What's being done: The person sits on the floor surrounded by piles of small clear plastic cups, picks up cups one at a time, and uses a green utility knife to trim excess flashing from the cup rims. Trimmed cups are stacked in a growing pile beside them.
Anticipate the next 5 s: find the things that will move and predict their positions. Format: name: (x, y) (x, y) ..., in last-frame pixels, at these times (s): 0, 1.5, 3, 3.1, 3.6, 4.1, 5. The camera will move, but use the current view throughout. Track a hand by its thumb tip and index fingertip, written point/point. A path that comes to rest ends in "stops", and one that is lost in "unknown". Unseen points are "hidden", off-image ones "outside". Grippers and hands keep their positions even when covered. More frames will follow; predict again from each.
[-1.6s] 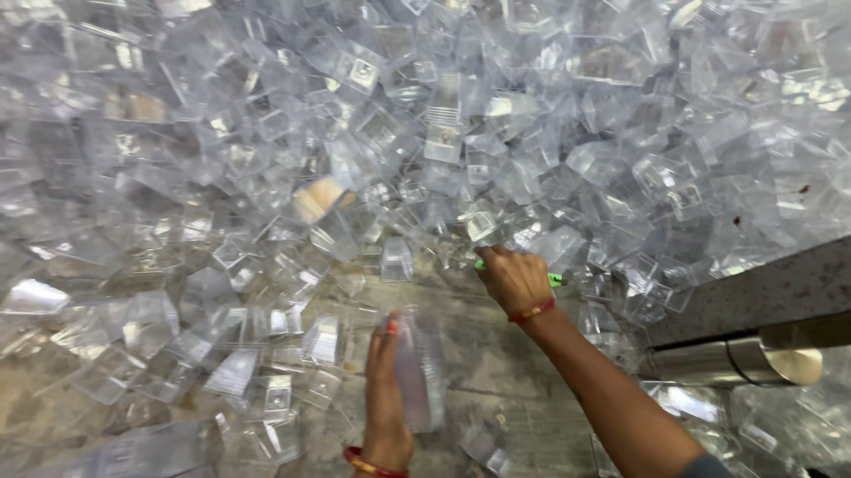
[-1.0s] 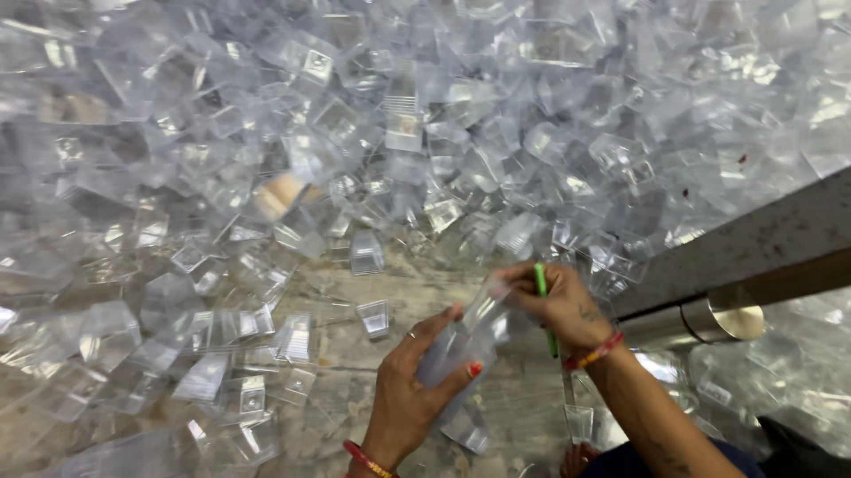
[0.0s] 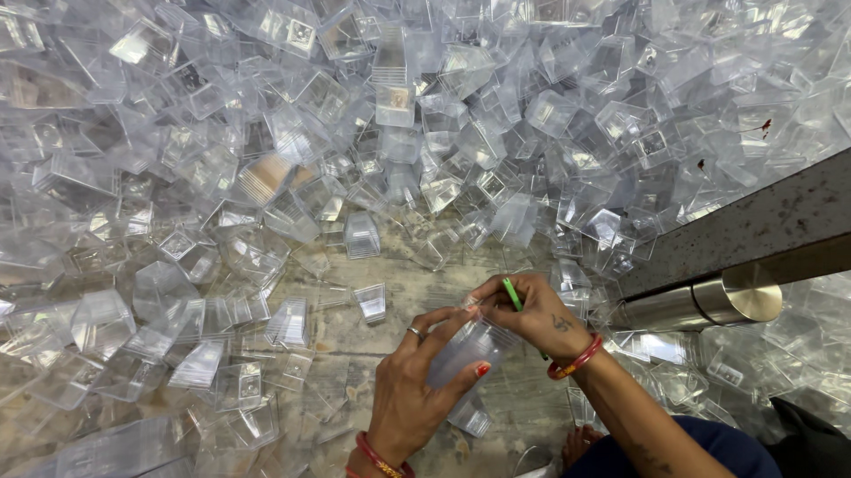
green utility knife: (521, 311) (503, 339) (489, 296) (496, 312) (466, 366) outside outside
tall stack of clear plastic cups: (468, 356) (430, 373) (408, 350) (412, 349) (404, 343) (472, 374) hidden
left hand: (485, 365)/(469, 314) (421, 354)/(437, 304) (365, 312)/(388, 281) (367, 309)/(394, 277) (358, 318)/(368, 282) outside/(368, 333) unknown
right hand: (479, 313)/(469, 304) (477, 365)/(504, 363) (491, 295)/(472, 304) (485, 311)/(466, 300) (425, 396)/(432, 320) (527, 373)/(460, 392) (655, 432)/(634, 421)

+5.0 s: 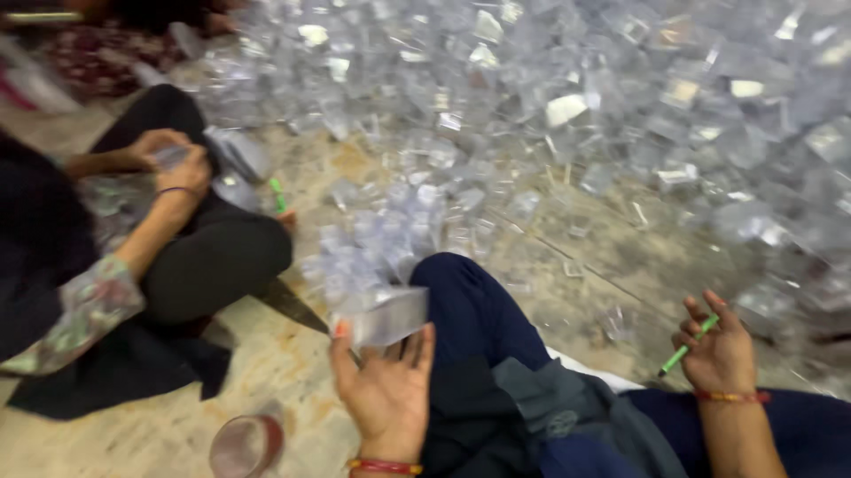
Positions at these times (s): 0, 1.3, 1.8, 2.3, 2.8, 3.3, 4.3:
green utility knife: (687, 345) (622, 286) (624, 282) (598, 284) (607, 276) (616, 278) (628, 297)
tall stack of clear plastic cups: (383, 316) (382, 259) (391, 259) stops
clear plastic cup: hidden hidden (365, 232) (565, 259) (566, 249) (582, 253) (611, 260)
left hand: (338, 334)/(372, 307) (385, 259)/(359, 250) (370, 238)/(356, 230) (579, 270)/(561, 235) (578, 259)/(568, 232) (577, 250)/(564, 224) (397, 261)/(378, 228)
right hand: (713, 287)/(702, 284) (638, 244)/(632, 236) (630, 248)/(624, 246) (587, 266)/(567, 271) (590, 256)/(579, 255) (602, 254)/(591, 253) (636, 259)/(629, 258)

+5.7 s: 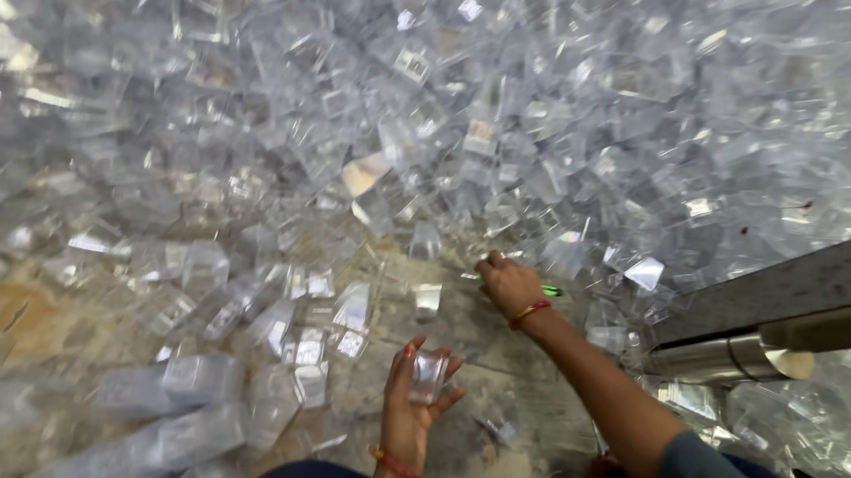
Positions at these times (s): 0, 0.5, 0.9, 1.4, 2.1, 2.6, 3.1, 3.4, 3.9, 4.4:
green utility knife: (532, 287) (508, 380) (519, 369) (510, 395) (493, 385) (488, 404) (485, 423) (486, 397) (484, 404) (488, 393)
clear plastic cup: (427, 376) (457, 410) (452, 402) (456, 399) (453, 414) (452, 418) (441, 409) (451, 396) (458, 395) (460, 394)
clear plastic cup: (489, 260) (465, 401) (455, 394) (460, 389) (454, 407) (453, 412) (444, 406) (453, 394) (460, 393) (463, 391)
left hand: (405, 355)/(420, 338) (452, 378)/(450, 352) (435, 367)/(458, 359) (438, 360)/(457, 370) (434, 364)/(456, 382) (435, 368)/(450, 390) (420, 366)/(440, 376) (429, 366)/(453, 360) (441, 379)/(450, 362) (446, 382)/(453, 364)
right hand: (477, 279)/(475, 265) (476, 382)/(466, 379) (526, 384)/(507, 353) (483, 400)/(476, 386) (502, 374)/(493, 397) (460, 452)/(491, 415) (461, 428)/(472, 433) (460, 415)/(485, 412) (460, 412)/(476, 412) (464, 418)/(488, 406)

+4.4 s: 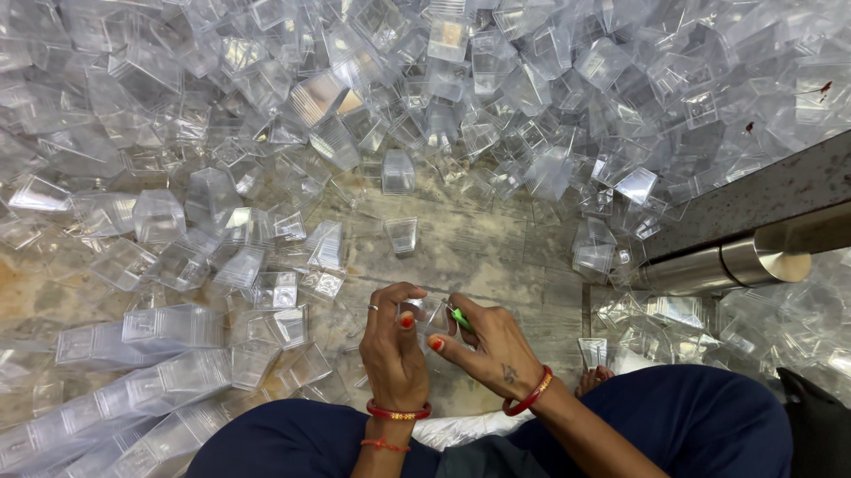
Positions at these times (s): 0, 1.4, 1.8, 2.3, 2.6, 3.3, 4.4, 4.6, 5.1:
green utility knife: (459, 317) hidden (479, 302) (473, 314) (457, 285) (427, 226) (487, 290) (485, 311) (474, 329)
clear plastic cup: (424, 320) (437, 310) (439, 304) (431, 303) (413, 309) (387, 322) (433, 339) stops
clear plastic cup: (427, 317) (439, 307) (440, 301) (433, 300) (415, 305) hidden hidden hidden hidden
clear plastic cup: (400, 235) (400, 235) (400, 235) (400, 235) (400, 235) (397, 240) (435, 329) stops
left hand: (405, 310)/(420, 292) (417, 301)/(430, 273) (438, 311)/(431, 268) (440, 311)/(420, 267) (406, 292)/(395, 270) (379, 299)/(377, 290) (407, 295)/(446, 300) (396, 299)/(434, 311) (400, 299)/(433, 320)
right hand: (434, 343)/(461, 330) (464, 296)/(472, 331) (444, 325)/(479, 319) (450, 311)/(469, 329) (477, 288)/(472, 321) (401, 228)/(412, 224) (496, 297)/(477, 274) (480, 318)/(475, 312) (451, 372)/(483, 346)

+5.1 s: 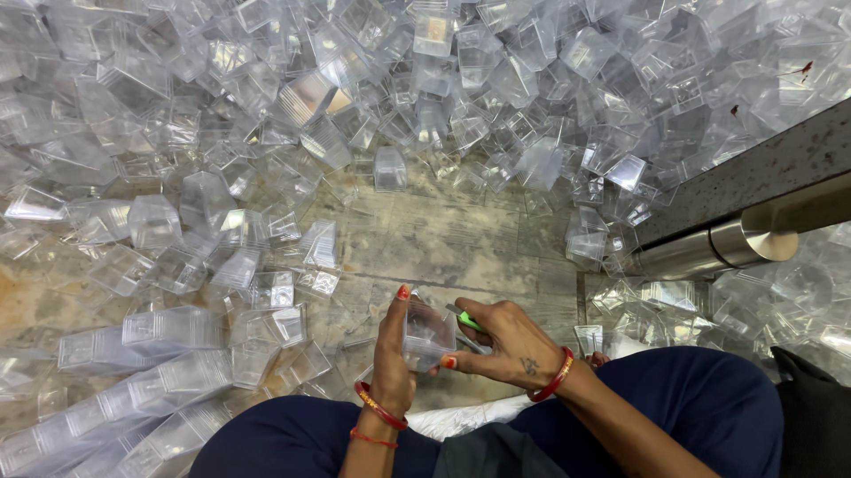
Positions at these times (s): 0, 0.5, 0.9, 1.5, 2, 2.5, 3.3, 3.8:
green utility knife: (468, 320) (469, 329) (472, 306) (476, 293) (479, 299) (491, 278) (496, 279) (489, 275)
clear plastic cup: (427, 335) (426, 331) (435, 306) (444, 290) (434, 284) (441, 279) (440, 276) (446, 272)
clear plastic cup: (429, 328) (429, 327) (437, 303) (445, 288) (436, 282) (443, 277) (442, 273) (447, 269)
left hand: (395, 294)/(428, 313) (394, 290)/(429, 311) (414, 279)/(434, 274) (433, 279)/(438, 263) (436, 278)/(426, 257) (458, 279)/(447, 244) stops
right hand: (447, 363)/(478, 336) (449, 348)/(461, 337) (450, 314)/(473, 319) (444, 316)/(470, 303) (454, 302)/(486, 318) (466, 285)/(494, 295) (477, 280)/(498, 302) (475, 279)/(483, 296)

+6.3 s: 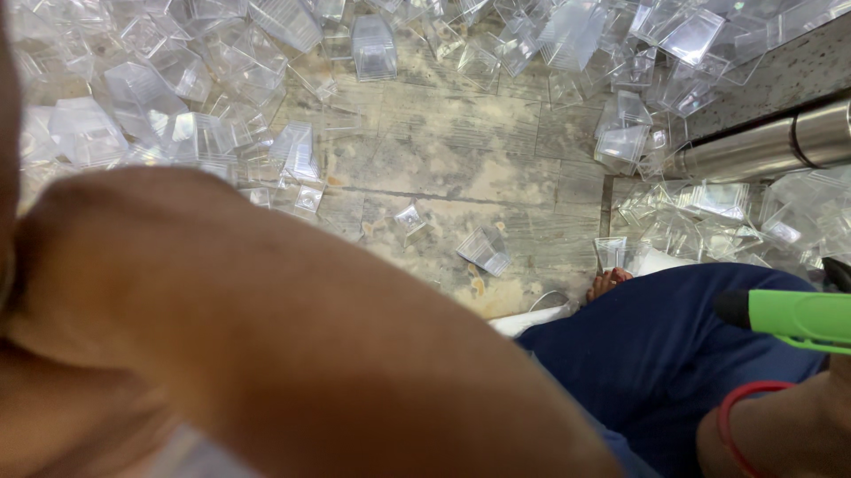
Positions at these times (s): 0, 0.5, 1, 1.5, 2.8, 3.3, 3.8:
green utility knife: hidden hidden (762, 150) (412, 132) (478, 184) (477, 194) (473, 209)
clear plastic cup: hidden hidden (202, 237) (334, 211) (414, 212) (420, 237) (415, 224)
left hand: outside/(145, 257) outside/(131, 248) (22, 238)/(159, 171) (298, 183)/(318, 175) (413, 181)/(422, 159) (389, 180)/(448, 176) (387, 179)/(434, 167)

